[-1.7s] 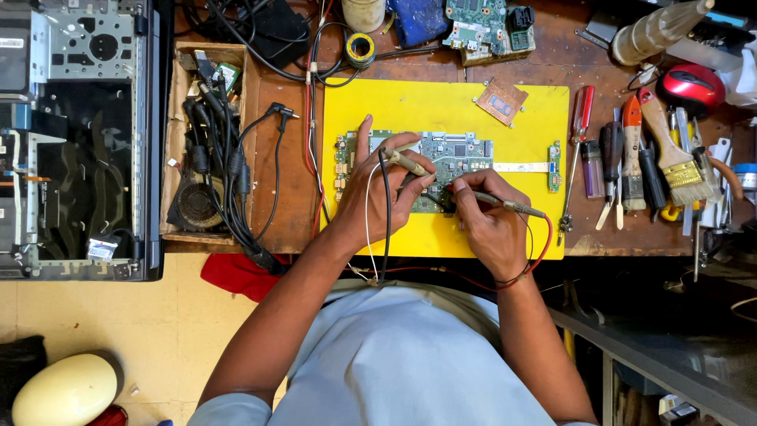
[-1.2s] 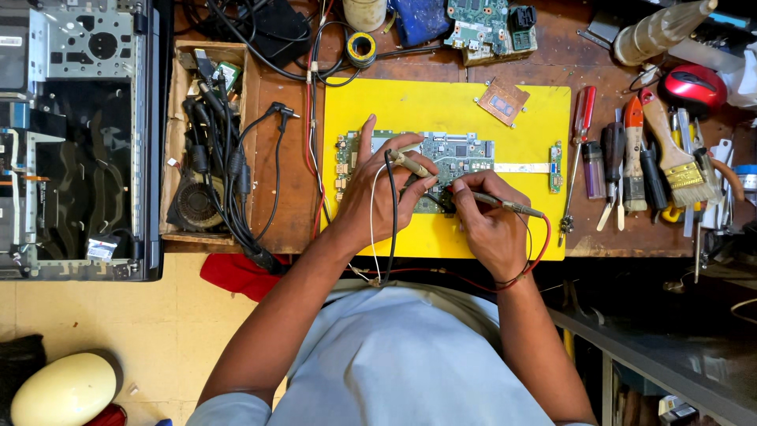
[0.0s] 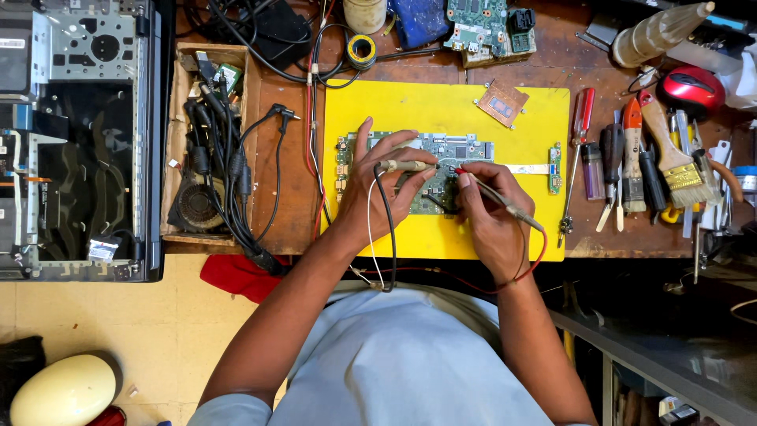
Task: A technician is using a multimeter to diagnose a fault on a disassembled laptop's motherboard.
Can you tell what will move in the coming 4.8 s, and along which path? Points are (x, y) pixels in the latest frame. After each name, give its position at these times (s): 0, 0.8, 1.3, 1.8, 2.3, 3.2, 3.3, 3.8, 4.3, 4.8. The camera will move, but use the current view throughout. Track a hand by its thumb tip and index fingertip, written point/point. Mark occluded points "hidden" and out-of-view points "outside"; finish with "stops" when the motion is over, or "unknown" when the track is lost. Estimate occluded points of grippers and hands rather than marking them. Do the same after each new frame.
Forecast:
black multimeter probe: (409, 166) (413, 165) (413, 166) (411, 166) (381, 157) (410, 194) stops
red multimeter probe: (496, 196) (488, 194) (488, 194) (488, 193) (559, 192) (500, 172) stops
left hand: (435, 171)/(436, 165) (434, 167)/(436, 164) (435, 168)/(436, 165) (435, 168)/(436, 165) (409, 157)/(411, 149) (434, 180)/(428, 179) stops
right hand: (465, 178)/(463, 172) (459, 174)/(456, 166) (458, 175)/(454, 165) (457, 174)/(455, 165) (522, 168)/(526, 154) (460, 166)/(458, 163) stops

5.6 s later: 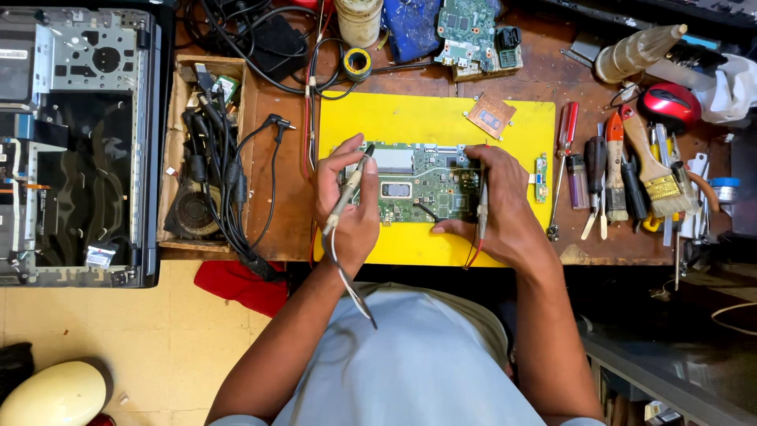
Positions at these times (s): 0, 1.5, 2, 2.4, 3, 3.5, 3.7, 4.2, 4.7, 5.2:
black multimeter probe: (352, 183) (356, 188) (405, 214) (405, 212) (406, 214) (406, 213) stops
left hand: (369, 164)/(363, 158) (376, 169)/(368, 161) (426, 198)/(422, 187) (427, 197)/(422, 191) (428, 198)/(423, 193) (428, 197)/(422, 192) (428, 197)/(422, 193) (428, 196)/(423, 192) stops
right hand: (437, 230)/(471, 151) (436, 228)/(474, 153) (452, 197)/(452, 182) (452, 190)/(451, 183) stops

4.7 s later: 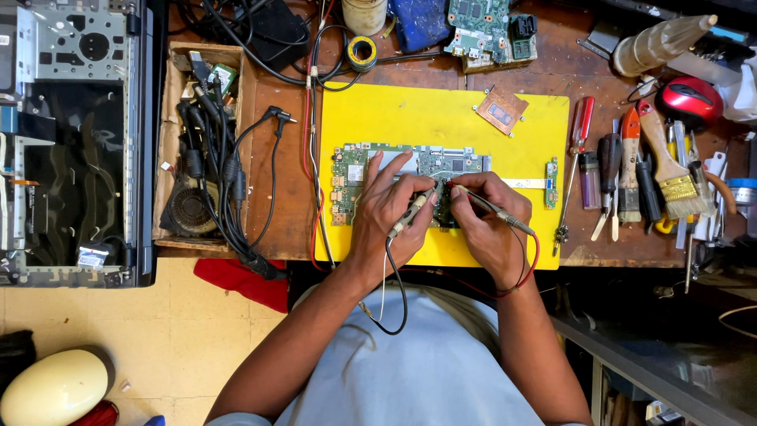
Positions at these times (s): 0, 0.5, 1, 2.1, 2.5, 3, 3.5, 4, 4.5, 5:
black multimeter probe: (410, 212) (413, 207) (412, 207) (391, 204) (396, 209) (399, 212) (400, 213) stops
left hand: (434, 194)/(429, 190) (435, 191)/(429, 186) (435, 191)/(429, 186) (415, 187)/(409, 181) (420, 193)/(416, 189) (419, 196)/(415, 194) stops

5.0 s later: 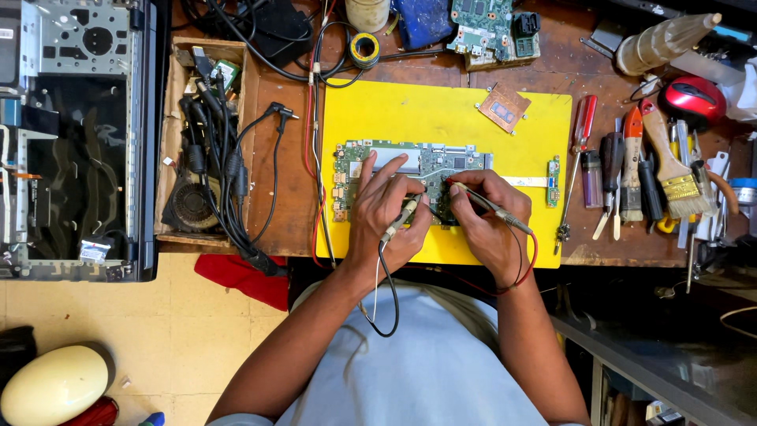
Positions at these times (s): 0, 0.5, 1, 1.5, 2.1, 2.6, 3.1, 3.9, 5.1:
black multimeter probe: (403, 215) (404, 215) (405, 217) (416, 229) (419, 230) (434, 241) (436, 242) (434, 241) (339, 178)
left hand: (422, 197)/(419, 195) (422, 197)/(419, 194) (426, 198)/(423, 196) (432, 203)/(431, 201) (435, 205)/(433, 202) (440, 209)/(438, 200) (441, 208)/(437, 202) (439, 207)/(435, 201) (355, 159)/(351, 151)

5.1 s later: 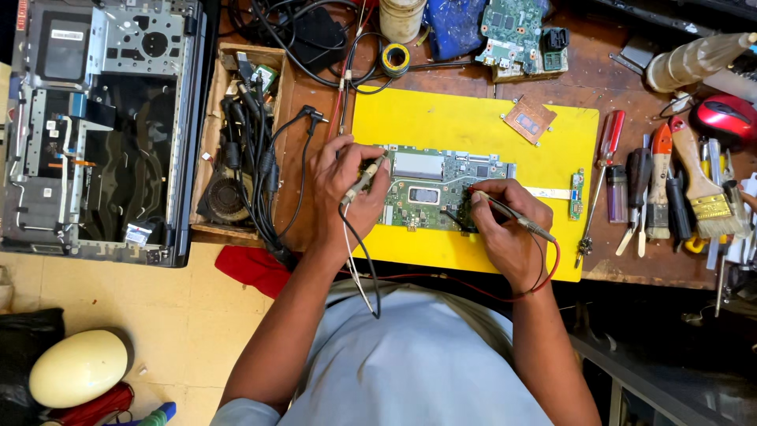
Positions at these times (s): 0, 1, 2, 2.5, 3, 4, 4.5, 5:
black multimeter probe: (364, 180) (379, 177) (379, 177) (379, 178) (378, 178) (375, 174) (354, 212) (352, 211)
red multimeter probe: (511, 213) (512, 213) (511, 213) (511, 213) (510, 213) (500, 210) (522, 251) (496, 245)
right hand: (482, 191)/(479, 185) (481, 191)/(478, 185) (482, 191)/(479, 185) (482, 192)/(479, 185) (482, 191)/(478, 185) (447, 238)/(499, 157) (521, 235)/(500, 196) (472, 214)/(480, 203)

